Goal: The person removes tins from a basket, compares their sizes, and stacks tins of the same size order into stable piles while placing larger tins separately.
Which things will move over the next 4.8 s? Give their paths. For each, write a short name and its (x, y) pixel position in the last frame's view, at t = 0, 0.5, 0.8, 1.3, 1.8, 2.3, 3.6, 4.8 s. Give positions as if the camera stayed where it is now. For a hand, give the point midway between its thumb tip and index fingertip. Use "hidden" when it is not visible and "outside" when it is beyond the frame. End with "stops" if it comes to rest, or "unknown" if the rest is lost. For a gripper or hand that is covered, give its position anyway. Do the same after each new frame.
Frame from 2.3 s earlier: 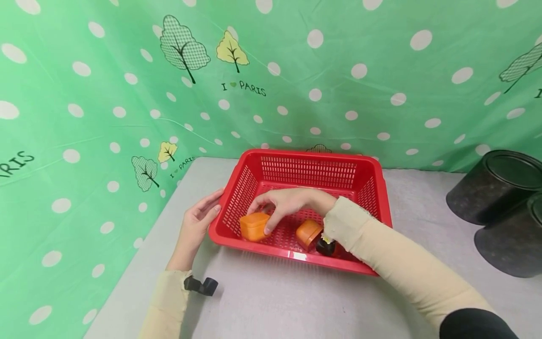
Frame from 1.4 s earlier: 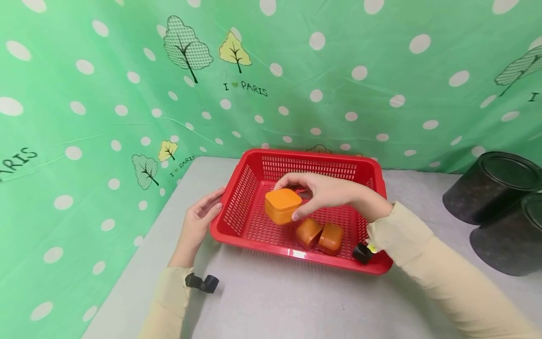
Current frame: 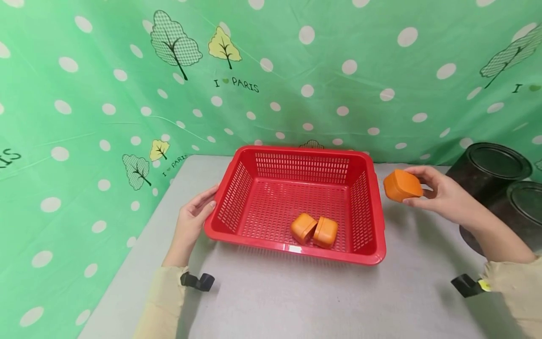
small orange square tin: (402, 186) (407, 193) (406, 200) stops
right hand: (404, 188) (408, 194) (407, 200) (409, 200) (413, 190) (406, 182) (304, 153) (290, 223)

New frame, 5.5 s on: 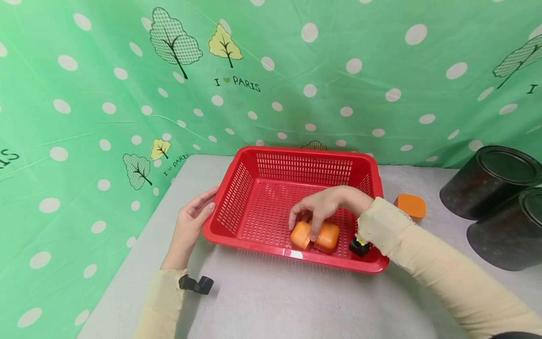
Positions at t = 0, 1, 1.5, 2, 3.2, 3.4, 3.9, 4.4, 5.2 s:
small orange square tin: (302, 235) (288, 225) (286, 226) (282, 216) (318, 178) (336, 176) (380, 177) (405, 184) (414, 196)
right hand: (298, 237) (286, 226) (286, 224) (282, 214) (322, 177) (341, 174) (388, 177) (414, 185) (424, 195)

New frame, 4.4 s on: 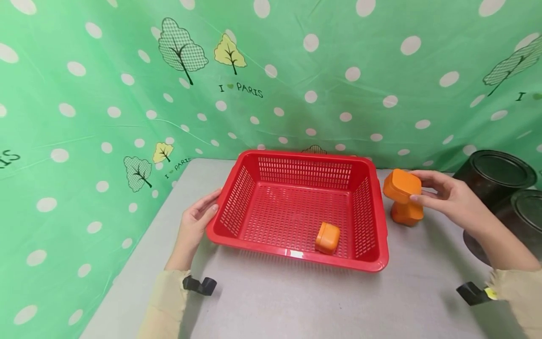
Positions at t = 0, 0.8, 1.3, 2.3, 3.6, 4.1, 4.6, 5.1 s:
small orange square tin: (402, 186) (412, 198) stops
right hand: (411, 188) (421, 197) (424, 200) (425, 197) (423, 186) (412, 184) (390, 172) (351, 156)

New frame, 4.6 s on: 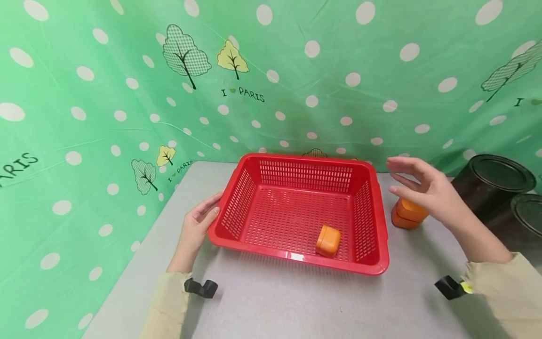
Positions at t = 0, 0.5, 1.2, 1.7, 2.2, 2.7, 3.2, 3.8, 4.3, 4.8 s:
small orange square tin: (329, 241) (329, 241) (329, 241) (329, 241) (327, 245) (324, 246) (324, 246) (313, 239) (304, 201) (362, 171)
right hand: (390, 175) (351, 160) (303, 169) (300, 211) (311, 234) (312, 240) (315, 243) (309, 235) (305, 198) (364, 167)

